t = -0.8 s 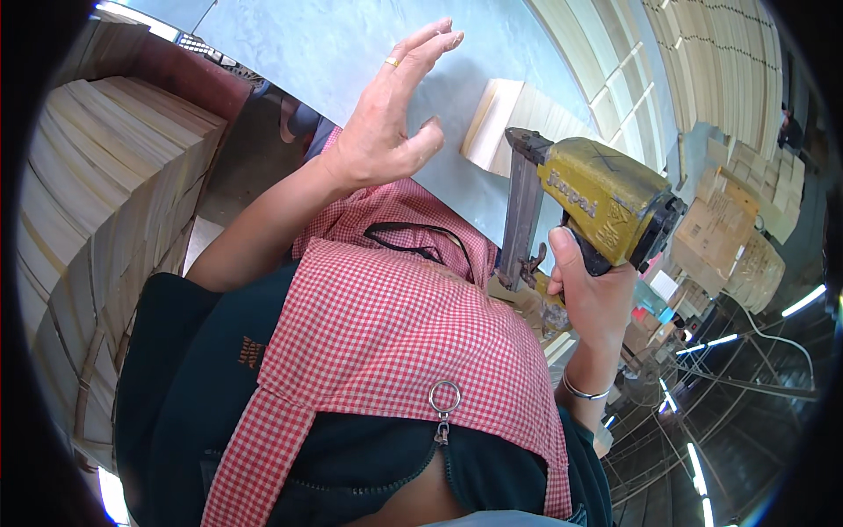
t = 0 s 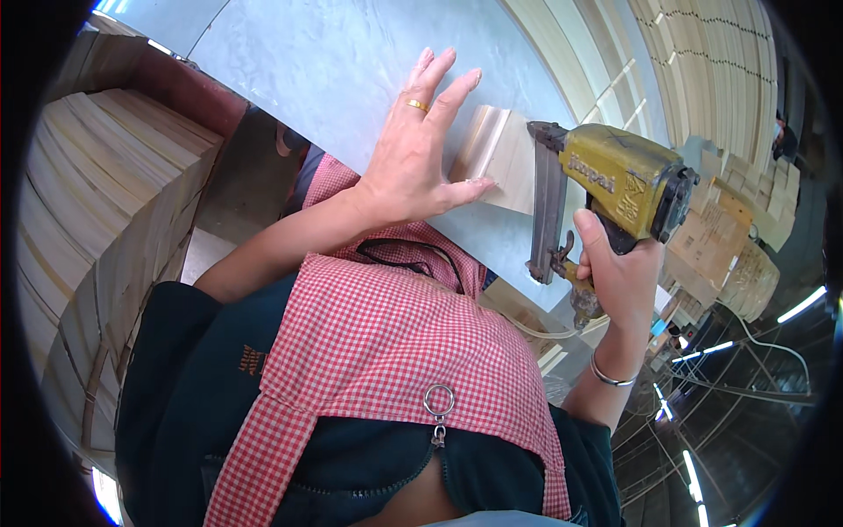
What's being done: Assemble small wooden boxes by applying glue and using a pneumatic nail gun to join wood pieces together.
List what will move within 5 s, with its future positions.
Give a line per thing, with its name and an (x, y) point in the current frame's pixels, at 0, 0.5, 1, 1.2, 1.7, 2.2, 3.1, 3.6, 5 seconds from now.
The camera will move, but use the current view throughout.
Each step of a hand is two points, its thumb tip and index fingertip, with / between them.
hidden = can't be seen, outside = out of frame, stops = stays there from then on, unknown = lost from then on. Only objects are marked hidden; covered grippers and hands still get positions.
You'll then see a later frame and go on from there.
yellow pneumatic nail gun: (614, 179) (633, 184) (653, 221) (656, 216) (656, 216) (638, 278) hidden hidden hidden
small rectangular wooden box: (507, 158) (513, 161) (519, 163) (519, 162) (518, 163) (563, 178) (361, 43) hidden hidden
left hand: (480, 173)/(482, 76) (479, 174)/(481, 100) (521, 195)/(547, 161) (519, 197)/(544, 162) (521, 195)/(545, 161) (524, 195)/(553, 138) (328, 150)/(336, 129) unknown
right hand: (578, 216)/(598, 203) (603, 210)/(611, 211) (617, 236)/(620, 235) (615, 231)/(618, 229) (610, 228)/(610, 230) (604, 282)/(611, 279) (602, 193)/(621, 194) (549, 87)/(571, 76) (583, 119)/(598, 110)

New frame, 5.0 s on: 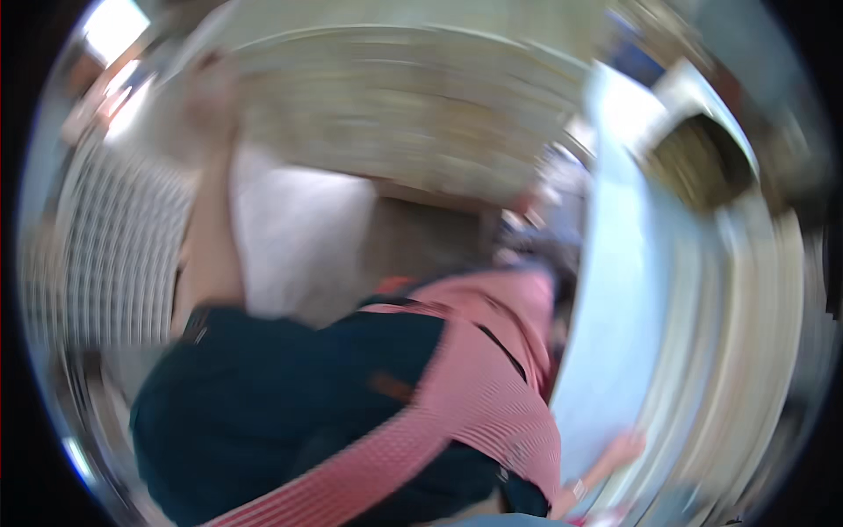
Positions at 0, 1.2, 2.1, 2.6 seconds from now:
left hand: (231, 65)/(217, 51) (667, 235)/(685, 244) (632, 294)/(646, 301) (629, 315)/(646, 306)
right hand: (629, 430)/(641, 432) (587, 491)/(594, 491) (597, 394)/(605, 398) (604, 381)/(607, 392)

